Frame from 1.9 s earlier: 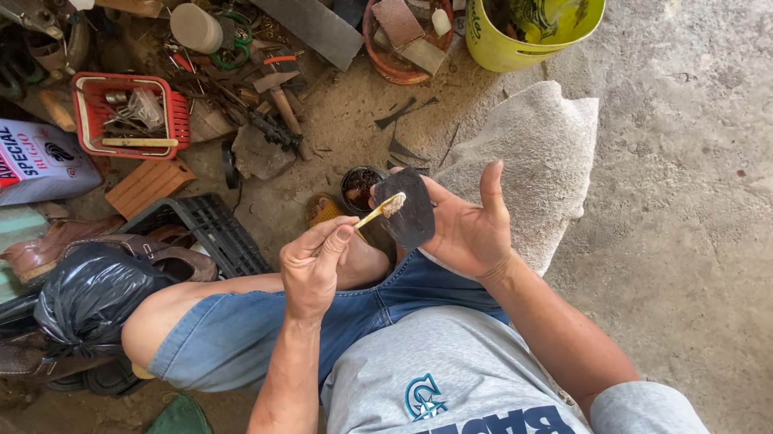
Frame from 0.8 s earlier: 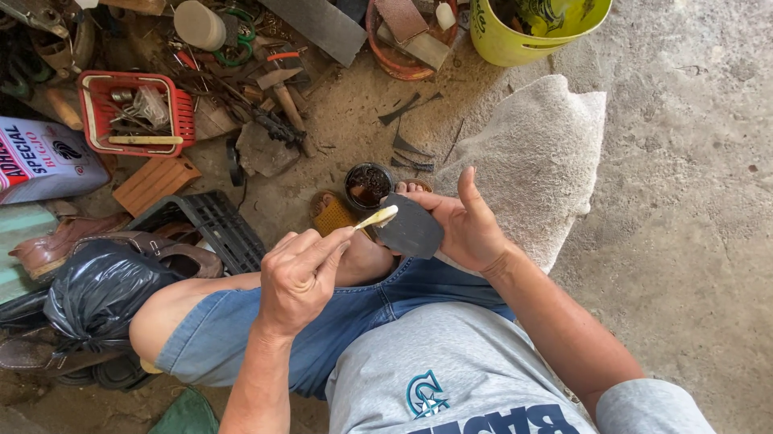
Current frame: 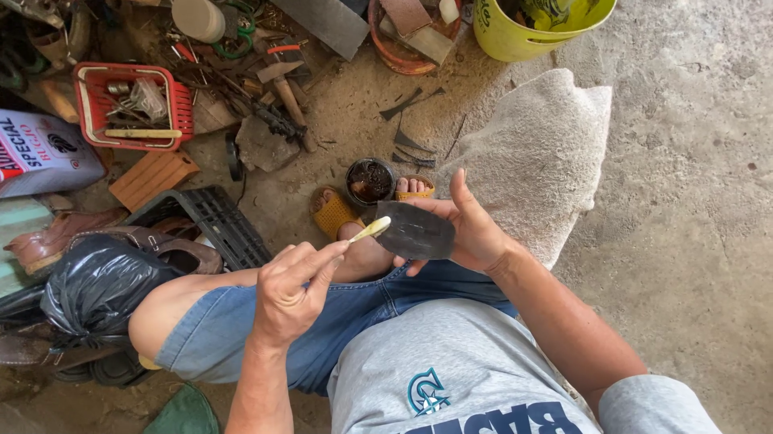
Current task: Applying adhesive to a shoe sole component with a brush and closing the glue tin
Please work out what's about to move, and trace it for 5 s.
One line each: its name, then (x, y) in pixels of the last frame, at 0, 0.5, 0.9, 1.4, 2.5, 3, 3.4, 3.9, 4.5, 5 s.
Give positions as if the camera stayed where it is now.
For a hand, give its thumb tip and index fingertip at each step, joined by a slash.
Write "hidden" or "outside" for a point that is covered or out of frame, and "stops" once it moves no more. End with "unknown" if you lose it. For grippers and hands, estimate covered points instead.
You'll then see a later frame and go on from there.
black rubber sole piece: (414, 230) (413, 229) (403, 202) (402, 188) (398, 188) (401, 204) (407, 221) (415, 227) (413, 221) (452, 141)
yellow toothbrush: (367, 231) (379, 210) (356, 186) (401, 217) (408, 230) (379, 233) (364, 230) (371, 215) (361, 186) (355, 195)
left hand: (337, 257)/(347, 245) (348, 237)/(361, 227) (330, 222)/(338, 208) (369, 245)/(387, 230) (370, 250)/(394, 242) (352, 260)/(360, 249) (336, 258)/(343, 246) (343, 240)/(351, 230) (333, 219)/(343, 208) (346, 212)/(350, 208)
right hand: (465, 177)/(382, 216) (473, 175)/(390, 198) (483, 152)/(384, 176) (509, 151)/(389, 160) (512, 146)/(384, 162) (504, 154)/(397, 161) (485, 169)/(390, 191) (478, 173)/(390, 205) (480, 168)/(385, 200) (540, 114)/(449, 117)

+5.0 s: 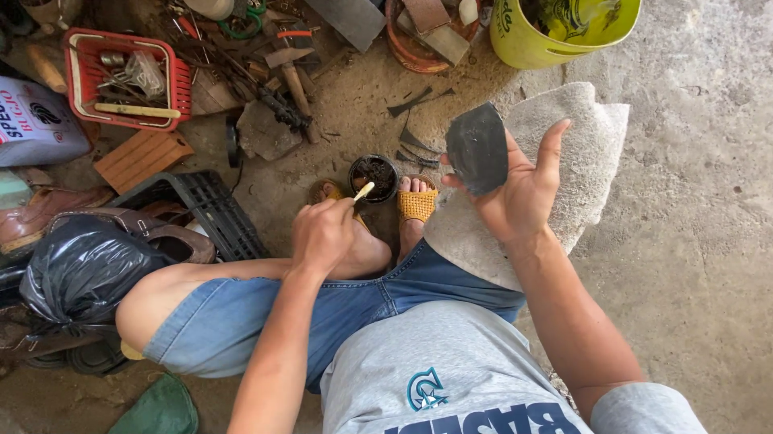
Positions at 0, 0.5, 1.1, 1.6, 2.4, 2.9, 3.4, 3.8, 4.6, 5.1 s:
black rubber sole piece: (477, 148) (474, 145) (467, 150) (459, 154) (438, 214) (418, 178) (432, 163) (411, 121) outside hidden
yellow toothbrush: (361, 193) (377, 185) (376, 179) (366, 187) (405, 200) (417, 203) (361, 192) (188, 231) (168, 238) (173, 234)
left hand: (352, 209)/(355, 205) (374, 195)/(374, 199) (370, 191)/(372, 196) (344, 202)/(351, 193) (365, 227)/(388, 218) (393, 236)/(405, 225) (336, 229)/(343, 214) (189, 273)/(165, 274) (141, 270)/(139, 244) (151, 266)/(144, 242)
right hand: (570, 129)/(477, 124) (567, 120)/(478, 107) (556, 123)/(468, 110) (548, 125)/(455, 120) (519, 162)/(418, 194) (532, 147)/(410, 151) (526, 133)/(428, 141) (513, 63)/(395, 87) unknown

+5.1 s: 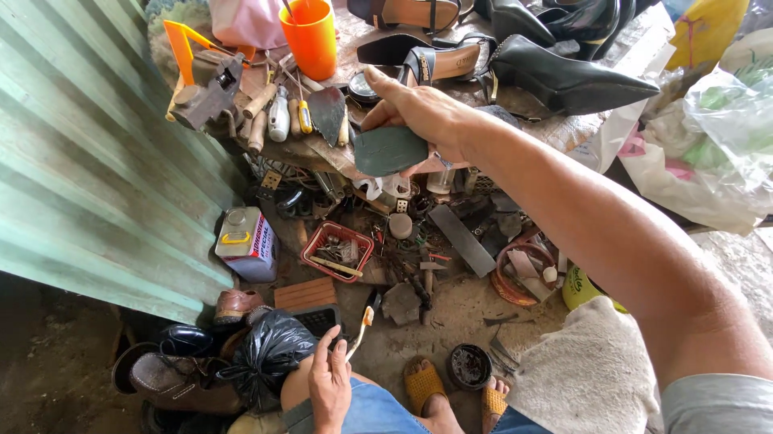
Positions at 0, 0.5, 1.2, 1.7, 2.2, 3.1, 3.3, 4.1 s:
black rubber sole piece: (390, 151) (391, 143) (372, 154) stops
yellow toothbrush: (361, 332) (362, 332) (364, 332) (362, 331) (372, 331) (463, 352) (472, 356) (471, 361)
off-white towel: (586, 374) (586, 374) (586, 374) (586, 374) (586, 374) (610, 382) (611, 383) (608, 376)
left hand: (339, 347)/(339, 331) (341, 345)/(342, 330) (343, 344)/(341, 329) (341, 340)/(340, 328) (350, 336)/(350, 324) (455, 350)/(450, 339) (468, 358)/(459, 359) (470, 370)/(465, 381)
right hand: (367, 69)/(359, 133) (383, 62)/(375, 115) (405, 74)/(412, 68) (429, 91)/(406, 66) (627, 352)/(646, 324) (672, 389)/(679, 399) (677, 392)/(682, 401) (639, 356)/(655, 338)

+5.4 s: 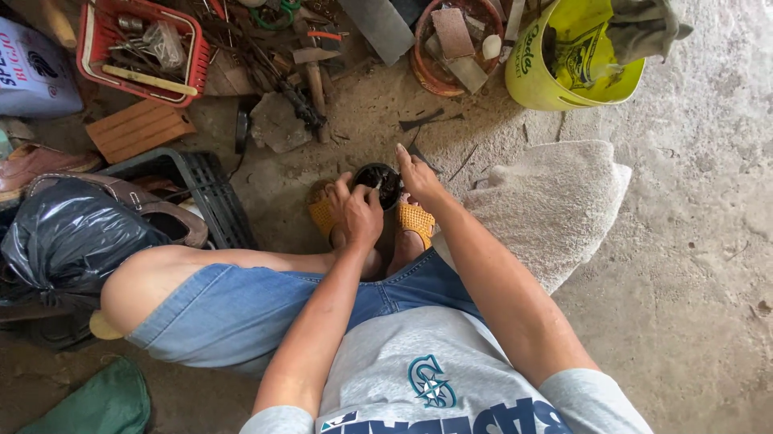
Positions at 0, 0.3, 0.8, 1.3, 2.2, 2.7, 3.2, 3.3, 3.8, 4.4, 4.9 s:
black glue tin: (378, 184) (378, 184) (378, 184) (378, 184) (378, 184) (378, 184) (378, 184) (378, 184) (384, 192) (400, 186) (442, 207)
round black tin lid: (242, 127) (242, 127) (242, 127) (242, 127) (367, 163) (334, 170) (368, 184) (381, 187) (383, 187) (369, 183) (429, 217)
left hand: (373, 189)/(369, 194) (386, 194)/(385, 198) (389, 189)/(354, 163) (243, 124)/(228, 127) (354, 187)/(363, 183) (318, 174)/(317, 147) (392, 197)/(350, 166) (403, 202)/(364, 162) (414, 207)/(379, 160) (406, 224)/(384, 135) (478, 284)/(465, 178)
right hand: (397, 145)/(400, 167) (398, 145)/(403, 162) (396, 142)/(400, 160) (402, 142)/(405, 162) (393, 142)/(376, 127) (337, 214)/(344, 157) (575, 176)/(609, 148) (582, 193)/(623, 165) (582, 196)/(621, 169) (512, 207)/(492, 164) (495, 171)/(438, 178)

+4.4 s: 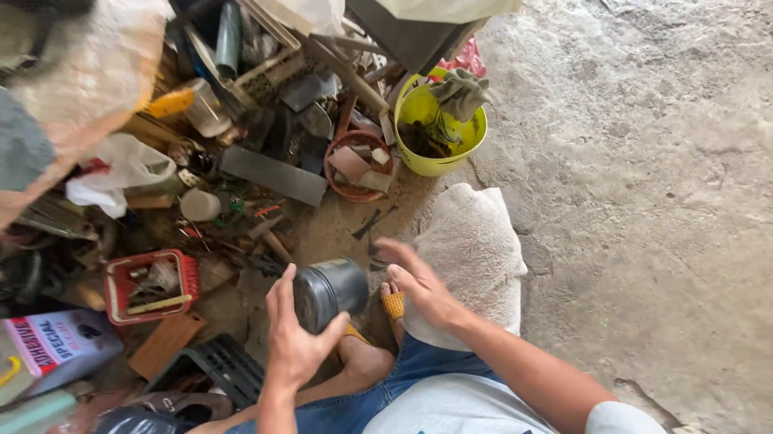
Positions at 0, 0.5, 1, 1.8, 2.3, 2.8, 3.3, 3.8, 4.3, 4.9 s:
black glue tin: (339, 289) (370, 290) (371, 271) (384, 288) (391, 306) (393, 309) (398, 306) (383, 315) (195, 292) (251, 166)
round black tin lid: (312, 300) (346, 310) (341, 288) (356, 299) (364, 329) (372, 318) (374, 326) (351, 347) (167, 295) (246, 162)
left hand: (342, 319)/(290, 265) (395, 341)/(338, 270) (368, 297)/(312, 257) (374, 305)/(338, 260) (366, 307)/(366, 278) (372, 308)/(368, 277) (352, 294)/(350, 264) (402, 365)/(335, 295) (215, 304)/(145, 261) (277, 171)/(235, 143)
right hand: (392, 269)/(375, 244) (380, 247)/(349, 272) (389, 239)/(365, 239) (394, 259)/(371, 248) (397, 264)/(365, 262) (392, 273)/(367, 263) (402, 279)/(370, 267) (397, 270)/(356, 267) (433, 261)/(446, 215) (454, 267)/(476, 227)

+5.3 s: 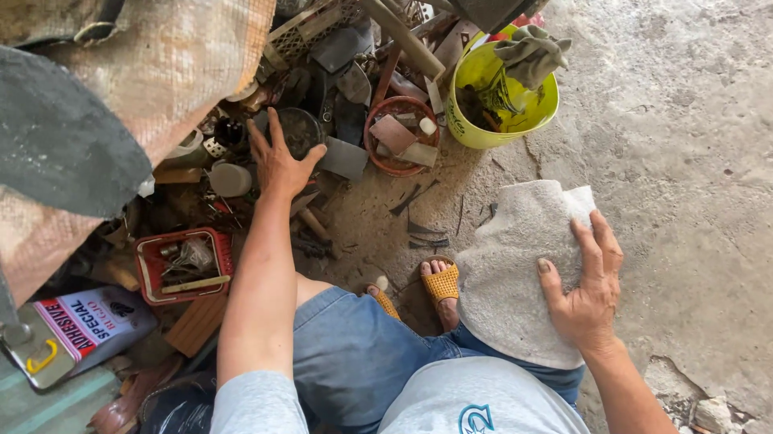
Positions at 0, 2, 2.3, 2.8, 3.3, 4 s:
black glue tin: (294, 135) hidden hidden (298, 153) stops
round black tin lid: (291, 131) hidden hidden (295, 150) stops
off-white towel: (522, 271) (522, 271) (522, 271) (543, 274) stops
right hand: (541, 263)/(575, 223) (617, 270)/(619, 262) (608, 275)/(610, 264) stops

